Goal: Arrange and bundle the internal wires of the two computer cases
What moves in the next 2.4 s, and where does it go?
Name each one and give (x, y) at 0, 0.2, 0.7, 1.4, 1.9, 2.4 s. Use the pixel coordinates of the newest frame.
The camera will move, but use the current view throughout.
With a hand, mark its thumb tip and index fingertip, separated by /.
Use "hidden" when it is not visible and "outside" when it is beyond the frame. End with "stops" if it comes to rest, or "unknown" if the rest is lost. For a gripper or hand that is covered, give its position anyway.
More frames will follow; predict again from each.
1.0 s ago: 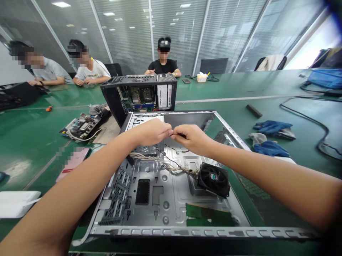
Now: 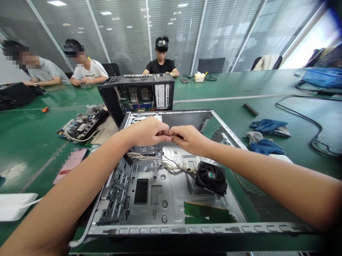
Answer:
thin dark twisted cable: (172, 137) (171, 136) (171, 134) (167, 135) (175, 142) (177, 143)
left hand: (169, 139)/(162, 141) (169, 139)/(161, 142) (170, 135)/(162, 139) (157, 140)/(152, 145) (142, 167)/(133, 173) (142, 169)/(132, 174)
right hand: (172, 138)/(171, 142) (172, 137)/(172, 143) (172, 136)/(172, 140) (172, 137)/(171, 141) (184, 147)/(179, 146) (183, 150)/(178, 145)

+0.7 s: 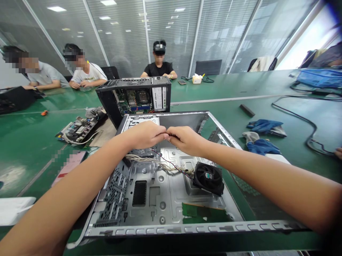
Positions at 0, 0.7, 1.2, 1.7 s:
thin dark twisted cable: (168, 136) (164, 137) (172, 143) (175, 145)
left hand: (167, 136)/(159, 141) (154, 142)/(149, 147) (139, 168)/(130, 175) (139, 170)/(130, 176)
right hand: (169, 138)/(169, 141) (169, 138)/(168, 142) (181, 149)/(177, 147) (181, 151)/(176, 146)

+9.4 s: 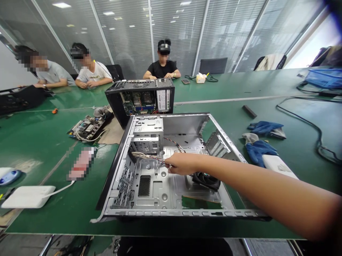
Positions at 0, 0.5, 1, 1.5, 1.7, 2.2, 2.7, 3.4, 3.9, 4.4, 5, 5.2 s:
bundle of white and multicolored wires: (163, 161) (163, 162) (165, 162) (166, 162) (167, 162) (168, 158) stops
right hand: (170, 172)/(170, 171) (169, 171)/(170, 171) (169, 171)/(168, 172) (173, 162)/(172, 163) (170, 154)/(174, 160) (168, 148)/(171, 155) (169, 148)/(171, 153) (170, 149)/(171, 154) (172, 147)/(173, 152) (171, 150)/(175, 155) stops

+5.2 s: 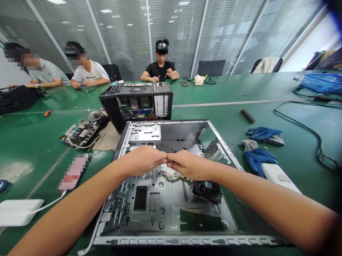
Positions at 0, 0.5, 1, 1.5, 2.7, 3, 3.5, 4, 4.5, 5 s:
left hand: (165, 161)/(158, 166) (167, 162)/(162, 163) (166, 159)/(159, 164) (165, 156)/(160, 162) (166, 157)/(160, 161) (167, 157)/(159, 162) (167, 157)/(160, 162) (165, 157)/(163, 158) (168, 157)/(161, 160) (168, 157)/(161, 160)
right hand: (169, 164)/(171, 169) (171, 160)/(174, 166) (171, 160)/(173, 166) (169, 160)/(170, 165) (171, 159)/(171, 164) stops

